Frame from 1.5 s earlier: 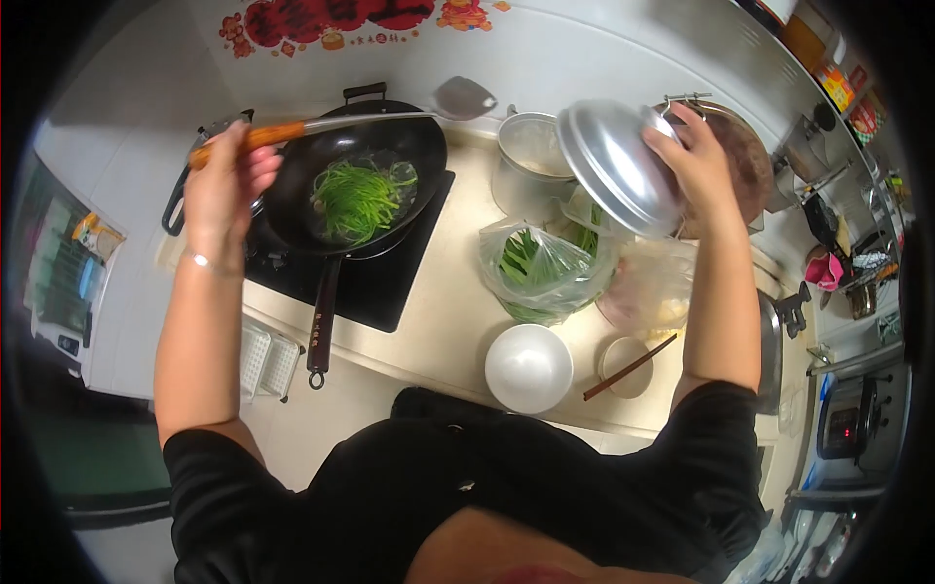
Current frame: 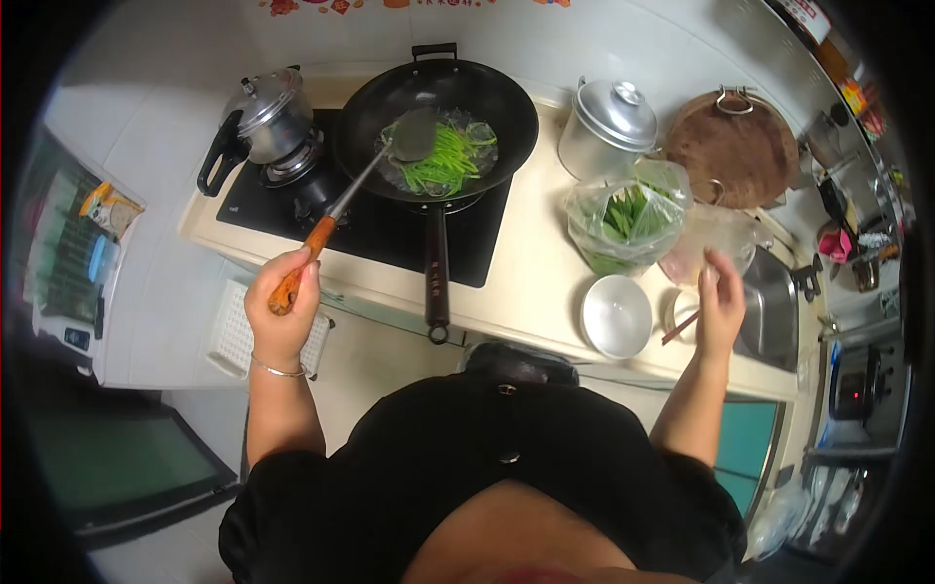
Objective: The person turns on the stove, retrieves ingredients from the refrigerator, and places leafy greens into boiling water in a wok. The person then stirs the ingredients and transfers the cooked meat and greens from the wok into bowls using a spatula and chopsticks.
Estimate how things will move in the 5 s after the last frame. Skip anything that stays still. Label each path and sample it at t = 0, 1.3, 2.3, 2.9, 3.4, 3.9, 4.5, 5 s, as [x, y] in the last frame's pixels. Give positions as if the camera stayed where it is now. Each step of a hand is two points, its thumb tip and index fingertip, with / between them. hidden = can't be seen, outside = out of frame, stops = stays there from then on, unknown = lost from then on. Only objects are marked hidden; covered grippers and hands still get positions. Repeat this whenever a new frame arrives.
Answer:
metal spatula with wooden handle: [352, 191] [343, 196] [321, 181] [331, 182] [304, 191] [331, 186] [323, 215] [302, 216]
bunch of cooked leafy greens: [441, 158] [422, 163] [407, 166] [407, 163] [391, 164] [405, 165] [408, 172] [393, 172]
left hand: [316, 268]/[308, 254] [326, 257]/[325, 245] [285, 248]/[278, 236] [317, 241]/[312, 230] [292, 255]/[282, 247] [321, 242]/[315, 232] [306, 275]/[300, 265] [292, 285]/[289, 276]
right hand: [705, 267]/[712, 250] [609, 392]/[615, 383] [597, 393]/[601, 388] [596, 405]/[602, 398] [593, 400]/[598, 393] [589, 396]/[595, 390] [587, 396]/[592, 391] [585, 404]/[590, 398]

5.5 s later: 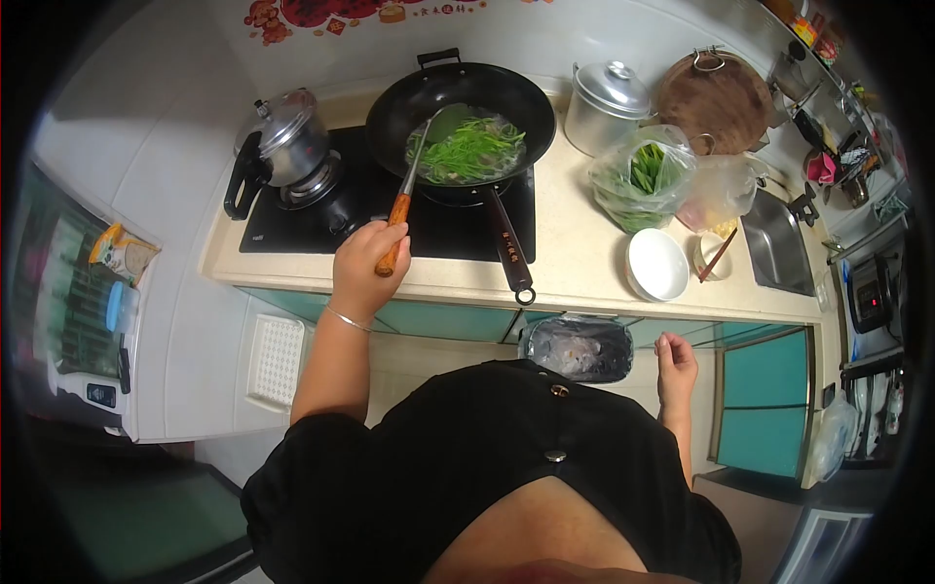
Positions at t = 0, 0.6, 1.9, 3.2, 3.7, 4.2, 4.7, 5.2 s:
metal spatula with wooden handle: [411, 175] [399, 167] [418, 174] [360, 101] [387, 120] [397, 159] [386, 167] [374, 174]
bunch of cooked leafy greens: [470, 150] [458, 149] [447, 155] [452, 145] [451, 136] [458, 158] stops
cooked meat slices: hidden hidden hidden [475, 160] [475, 160] [478, 136] [470, 144] [474, 155]
left hand: [404, 240]/[405, 228] [393, 234]/[390, 223] [388, 243]/[386, 228] [302, 63]/[298, 80] [342, 43]/[328, 74] [341, 152]/[342, 159] [317, 163]/[320, 170] [296, 158]/[303, 170]

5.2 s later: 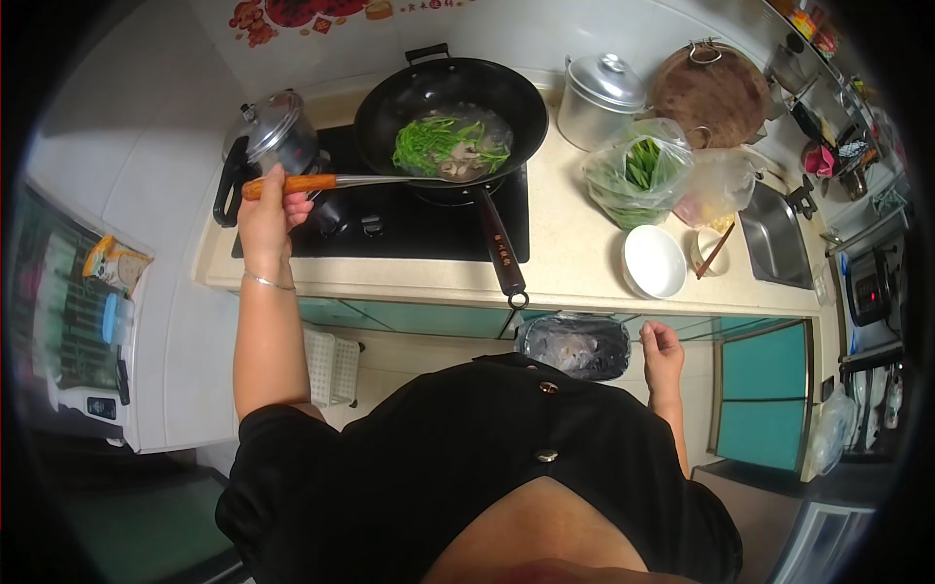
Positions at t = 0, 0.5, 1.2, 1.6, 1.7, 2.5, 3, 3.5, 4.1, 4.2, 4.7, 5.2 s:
metal spatula with wooden handle: [359, 180] [350, 182] [355, 165] [364, 170] [368, 171] [355, 163] [362, 167] [513, 196] [667, 269] [669, 271] [682, 286] [678, 285]
cooked meat slices: [462, 158] [463, 162] [443, 130] [441, 135] [440, 135] [433, 117] [437, 124] [605, 168] [662, 252] [660, 251] [652, 258] [646, 258]
single small piece of meat: hidden hidden hidden hidden hidden hidden hidden hidden [730, 246] [682, 236] [674, 243] [718, 246]
left hand: [279, 167]/[288, 179] [258, 166]/[271, 180] [270, 177]/[276, 179] [292, 185]/[293, 183] [300, 187]/[299, 183] [278, 190]/[281, 188] [280, 188]/[283, 187] [334, 214]/[354, 198] [608, 280]/[608, 265] [615, 287]/[616, 271] [646, 320]/[642, 302] [641, 322]/[639, 302]

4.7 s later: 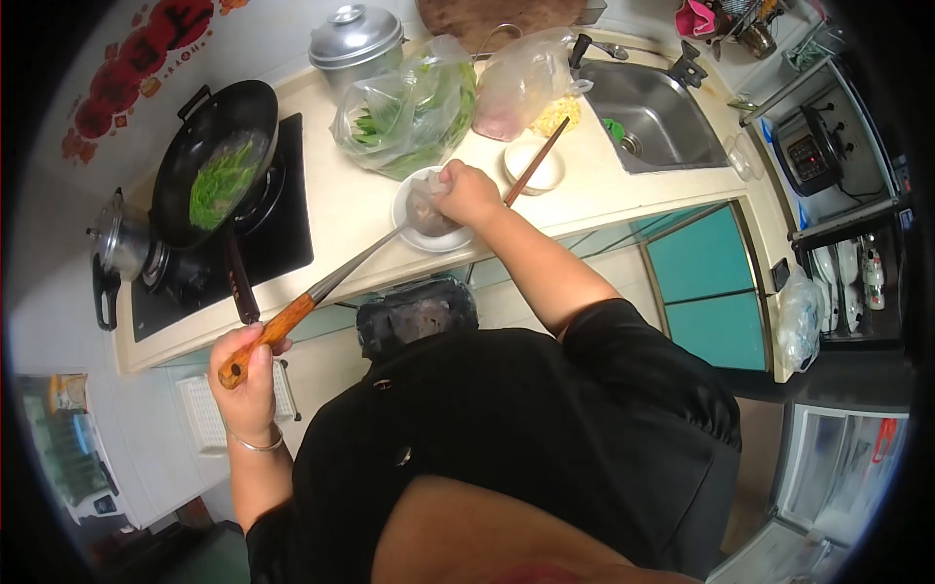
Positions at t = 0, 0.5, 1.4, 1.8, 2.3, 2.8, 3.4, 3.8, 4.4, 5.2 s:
metal spatula with wooden handle: [342, 273] [342, 273] [316, 279] [194, 287] [137, 270] [158, 248] [155, 247] [150, 253] [141, 251] [155, 259]
bunch of cooked leafy greens: [221, 184] [221, 184] [221, 184] [221, 184] [221, 184] [214, 196] [192, 208] [180, 212] [151, 232] [198, 202]
single small piece of meat: [435, 184] [522, 157] hidden hidden hidden hidden hidden hidden hidden hidden
left hand: [261, 349]/[255, 329] [272, 346]/[261, 326] [286, 404]/[274, 395] [127, 405]/[130, 388] [136, 319]/[127, 316] [140, 322]/[129, 319] [141, 320]/[130, 316] [146, 315]/[136, 313] [143, 308]/[135, 307] [153, 323]/[142, 320]
right hand: [441, 199]/[448, 181] [521, 159]/[537, 153] [537, 158]/[540, 160] [578, 174]/[585, 163] [562, 210]/[573, 207] [547, 214]/[558, 211] [525, 203]/[537, 200] [540, 210]/[552, 209] [534, 206]/[545, 204] [542, 219]/[552, 218]

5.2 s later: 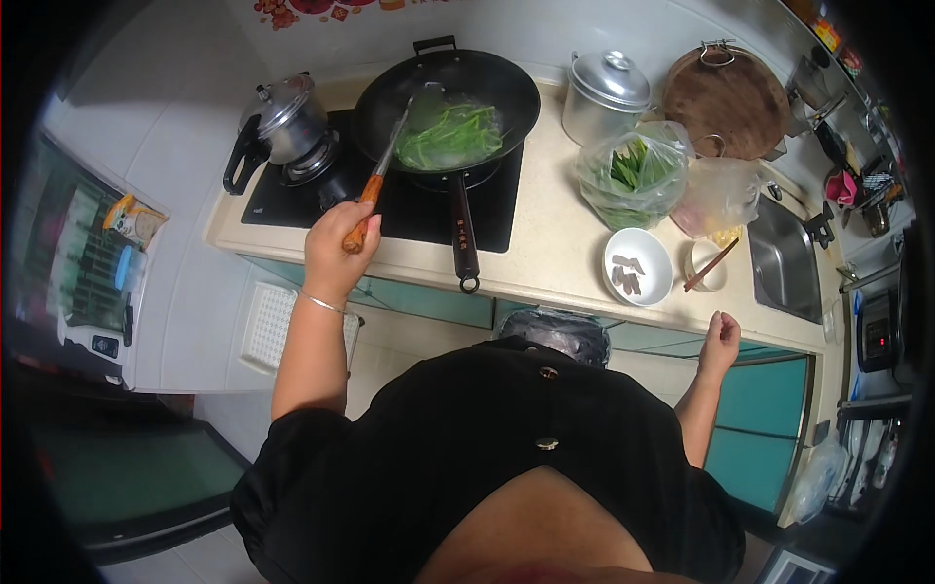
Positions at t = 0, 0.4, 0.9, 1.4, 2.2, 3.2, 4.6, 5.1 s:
metal spatula with wooden handle: [387, 158] [398, 167] [411, 182] [410, 185] [410, 185] [402, 180] [360, 154] [374, 136]
pair of brown chopsticks: [711, 264] [711, 264] [711, 264] [713, 265] [646, 257] [375, 240] [318, 212] [325, 186]
left hand: [378, 217]/[369, 206] [389, 236]/[391, 221] [384, 263]/[403, 244] [348, 264]/[360, 229] [588, 322]/[598, 279] [392, 249]/[377, 221] [332, 224]/[333, 196] [332, 194]/[335, 170]
right hand: [718, 314]/[721, 316] [719, 316]/[721, 317] [722, 302]/[721, 304] [717, 265]/[723, 270] [664, 243]/[670, 246] [626, 285]/[621, 289] [637, 290]/[632, 292] [638, 297]/[633, 301]

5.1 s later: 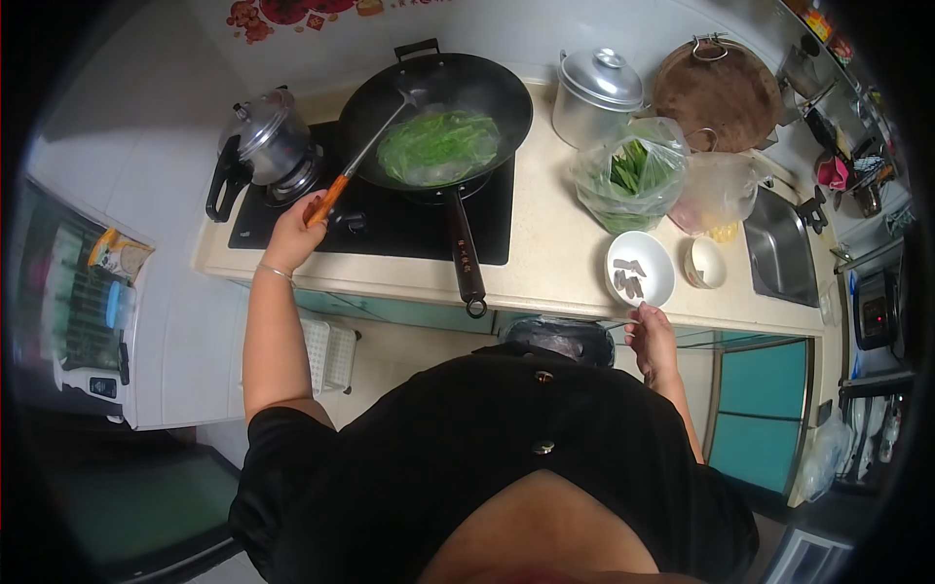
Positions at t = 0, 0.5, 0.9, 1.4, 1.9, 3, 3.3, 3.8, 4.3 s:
bunch of cooked leafy greens: [440, 145] [440, 145] [440, 145] [460, 141] [472, 146] [488, 140] [476, 126] [446, 97] [420, 59]
cooked meat slices: [628, 277] [628, 277] [628, 277] [628, 277] [628, 277] [628, 277] [626, 273] [598, 247] [552, 186]
pair of brown chopsticks: [314, 210] hidden hidden hidden [420, 126] [441, 127] [423, 122] [382, 100] [342, 56]
large white bowl: [640, 270] [640, 270] [640, 270] [640, 270] [640, 270] [642, 267] [639, 265] [614, 237] [555, 170]
left hand: [323, 220]/[324, 194] [300, 195]/[291, 191] [365, 147]/[367, 141] [428, 136]/[431, 133] [408, 102]/[410, 106] [399, 107]/[413, 118] [374, 111]/[391, 118] [322, 105]/[341, 108] [273, 73]/[295, 73]
right hand: [644, 305]/[640, 310] [644, 299]/[639, 303] [648, 301]/[642, 305] [659, 330]/[653, 335] [661, 315]/[654, 320] [658, 294]/[655, 291] [646, 294]/[645, 284] [638, 270]/[620, 256] [593, 179]/[581, 175]

